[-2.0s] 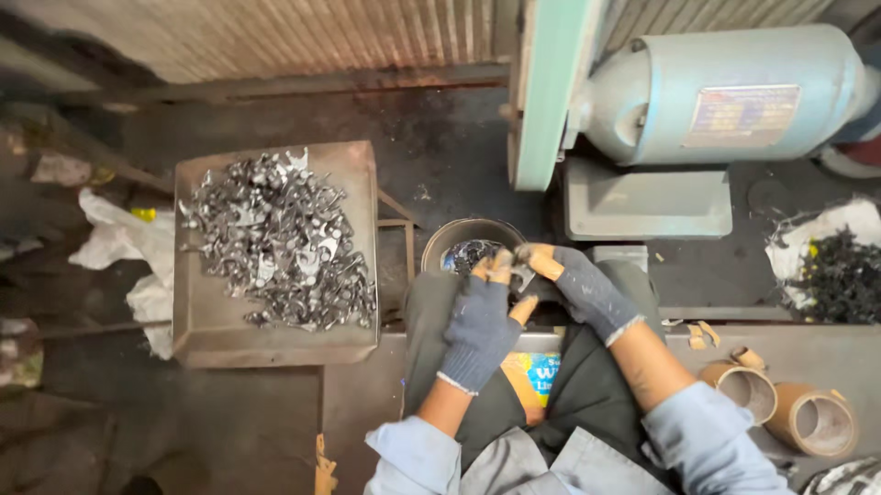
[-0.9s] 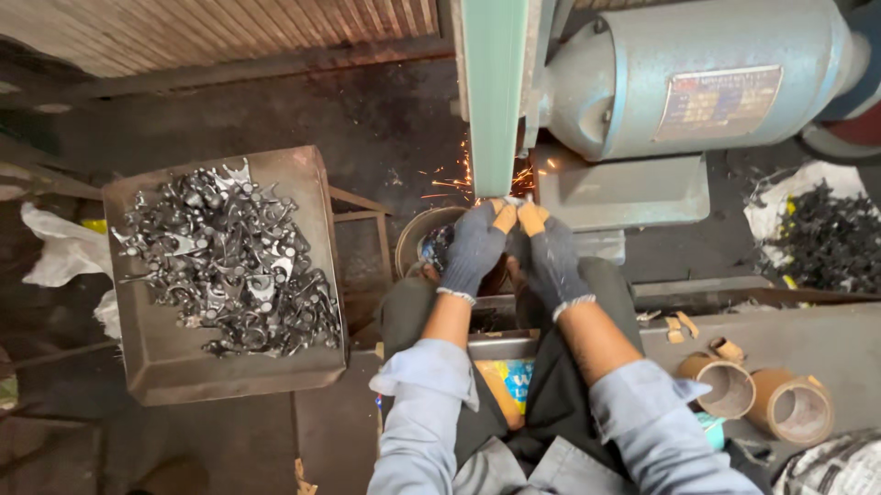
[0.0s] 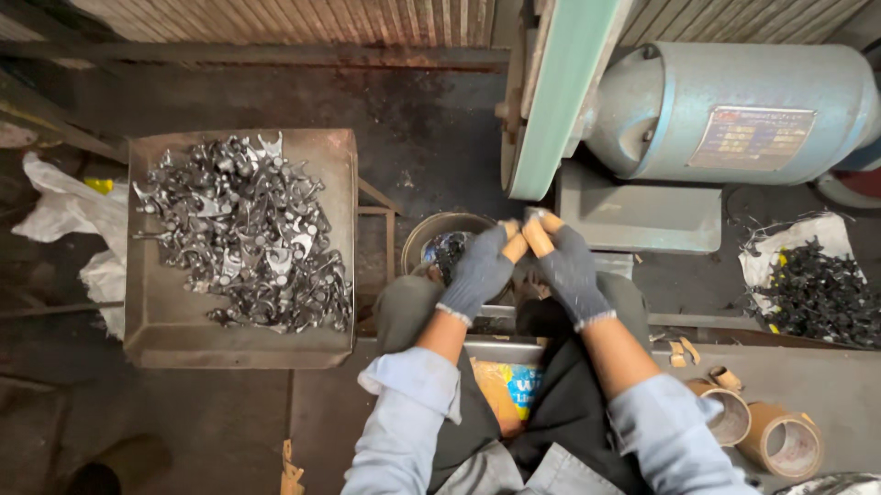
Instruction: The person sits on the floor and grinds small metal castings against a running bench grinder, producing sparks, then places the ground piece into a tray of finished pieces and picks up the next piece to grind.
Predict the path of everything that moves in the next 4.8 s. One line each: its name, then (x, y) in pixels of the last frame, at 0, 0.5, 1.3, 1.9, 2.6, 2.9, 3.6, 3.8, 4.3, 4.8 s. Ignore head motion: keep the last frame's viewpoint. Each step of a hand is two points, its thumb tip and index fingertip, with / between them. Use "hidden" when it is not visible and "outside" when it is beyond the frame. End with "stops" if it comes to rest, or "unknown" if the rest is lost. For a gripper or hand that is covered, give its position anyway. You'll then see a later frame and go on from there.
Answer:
small forked metal casting: (531, 216) (521, 213) (527, 204) (524, 208) (548, 243) (543, 289) (533, 259) (522, 219) (535, 253) (532, 232)
left hand: (523, 241)/(518, 224) (525, 229)/(518, 225) (516, 219)/(525, 210) (521, 224)/(517, 220) (538, 251)/(552, 240) (528, 292)/(544, 278) (530, 288)/(528, 238) (522, 215)/(538, 211) (526, 269)/(534, 235) (535, 258)/(537, 238)
right hand: (529, 227)/(532, 213) (530, 211)/(524, 220) (523, 206)/(517, 215) (535, 207)/(525, 217) (549, 256)/(561, 230) (537, 307)/(561, 271) (533, 281)/(552, 234) (518, 240)/(514, 209) (522, 277)/(533, 227) (531, 262)/(521, 227)

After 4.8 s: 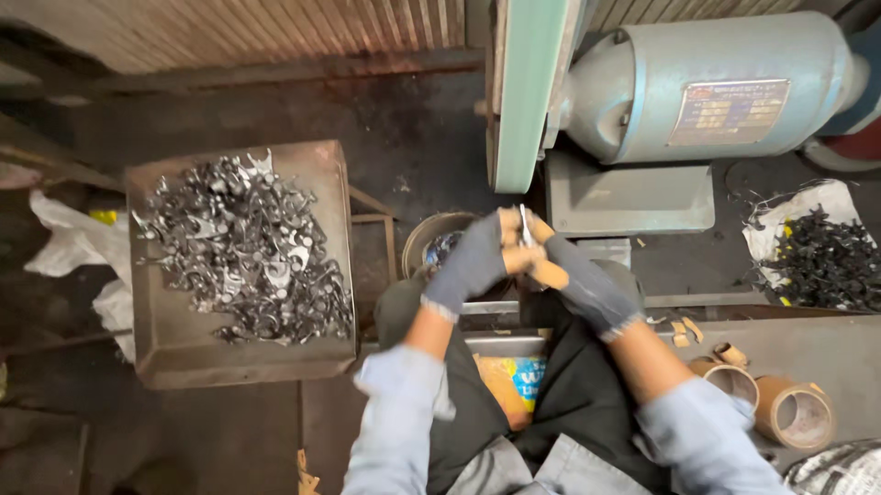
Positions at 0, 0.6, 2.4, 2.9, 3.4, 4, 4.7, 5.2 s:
small forked metal casting: hidden hidden hidden hidden hidden (518, 293) (500, 213) (515, 203)
left hand: (530, 256)/(531, 236) (526, 279)/(528, 241) (535, 302)/(521, 288) (447, 312)/(422, 284) (333, 320)/(295, 302) (524, 306)/(500, 276) (501, 221)/(502, 211) (514, 208)/(519, 204)
right hand: (526, 261)/(514, 227) (515, 253)/(514, 225) outside unknown

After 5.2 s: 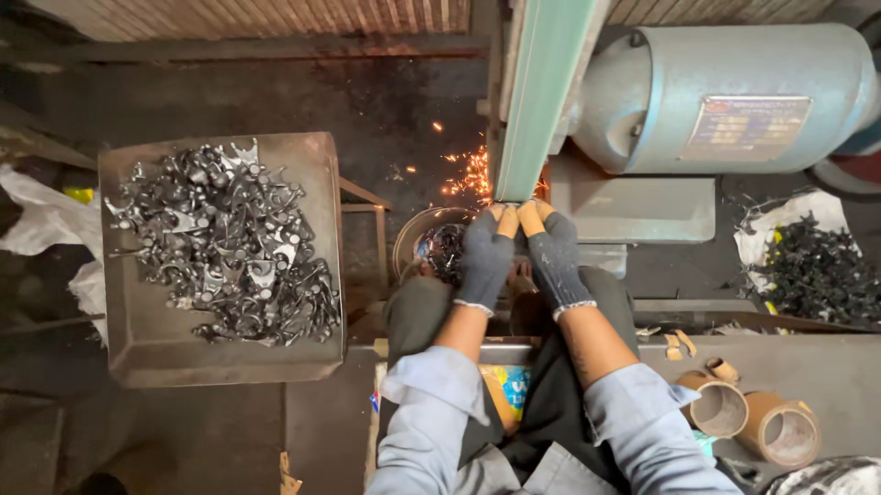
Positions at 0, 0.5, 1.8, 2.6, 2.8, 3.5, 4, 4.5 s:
small forked metal casting: (515, 205) (531, 238) (524, 206) (517, 204) (521, 204) (521, 237) (517, 220) (524, 251)
left hand: (514, 210)/(518, 206) (522, 261)/(510, 246) (509, 229)/(526, 230) (516, 211)/(513, 212) (525, 209)/(522, 209) (525, 263)/(515, 238) (524, 230)/(529, 212) (513, 279)/(517, 235)
right hand: (528, 208)/(516, 209) (530, 238)/(543, 207) (512, 211)/(516, 212) (531, 206)/(524, 219) (538, 206)/(529, 214) (526, 245)/(527, 228) (511, 238)/(508, 214) (510, 275)/(513, 239)

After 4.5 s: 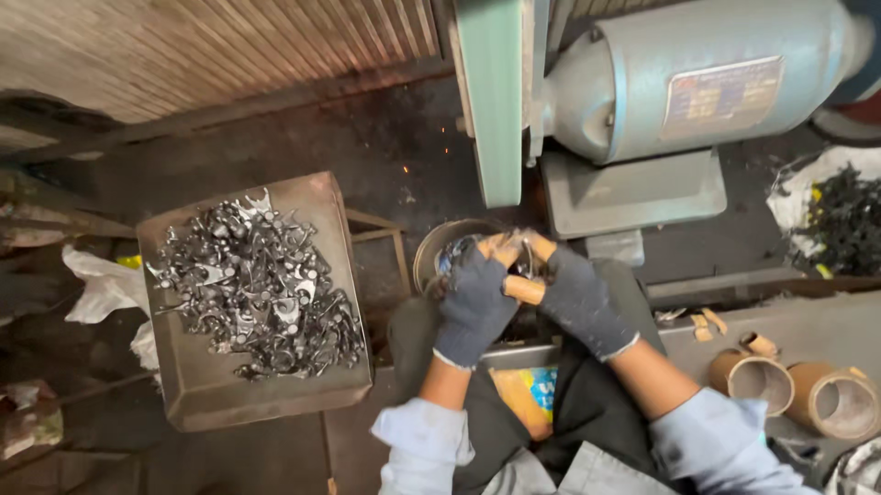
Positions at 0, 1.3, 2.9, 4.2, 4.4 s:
small forked metal casting: (526, 257) (514, 235) hidden hidden hidden
left hand: (520, 286)/(516, 242) (533, 273)/(510, 222) (317, 322)/(306, 300) (499, 221)/(495, 220) (495, 226)/(501, 219)
right hand: (514, 283)/(513, 247) (515, 242)/(500, 236) (486, 317)/(498, 294) (503, 212)/(485, 219) (510, 223)/(504, 225)

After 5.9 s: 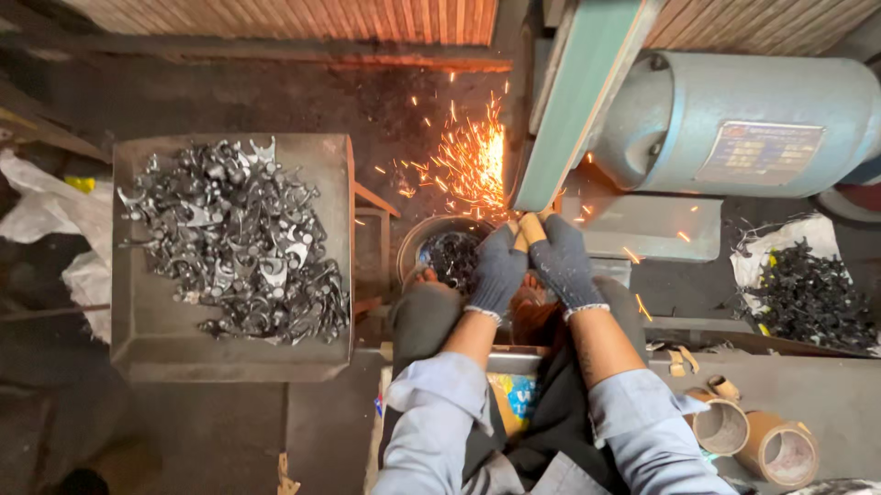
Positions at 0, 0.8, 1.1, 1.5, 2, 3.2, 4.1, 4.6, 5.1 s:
small forked metal casting: (520, 217) (533, 214) (512, 215) (520, 217) (535, 215) (591, 476) (561, 447) (557, 383) (526, 231)
left hand: (522, 236)/(525, 223) (518, 231)/(541, 238) (508, 224)/(518, 217) (516, 219)/(516, 217) (533, 220)/(530, 224) outside/(580, 487) outside/(591, 475) (549, 399)/(551, 374) (522, 247)/(529, 253)
right hand: (527, 220)/(529, 227) (520, 220)/(524, 230) (517, 215)/(512, 227) (530, 218)/(520, 228) (547, 216)/(534, 221) (594, 487)/(567, 425) (567, 436)/(547, 413) (565, 393)/(556, 350) (538, 242)/(520, 240)

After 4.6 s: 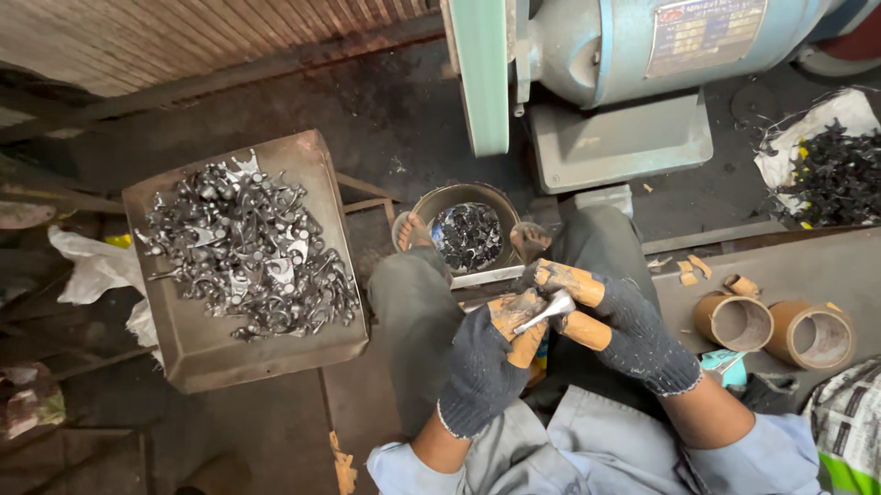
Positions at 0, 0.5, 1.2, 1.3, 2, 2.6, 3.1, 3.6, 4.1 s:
small forked metal casting: (548, 309) (500, 177) (497, 172) (496, 173) (552, 281) (572, 375) (575, 394) (572, 390) (572, 375)
left hand: (539, 324)/(535, 300) (500, 193)/(510, 197) (490, 178)/(494, 178) (491, 180)/(493, 180) (550, 298)/(544, 278) (578, 400)/(567, 378) (596, 435)/(602, 407) (598, 448)/(607, 414) (602, 424)/(602, 407)
right hand: (561, 319)/(545, 280) (512, 183)/(497, 186) (504, 173)/(495, 184) (503, 174)/(493, 185) (563, 273)/(541, 241) (573, 362)/(541, 323) (593, 391)/(560, 353) (590, 378)/(561, 346) (588, 363)/(552, 335)

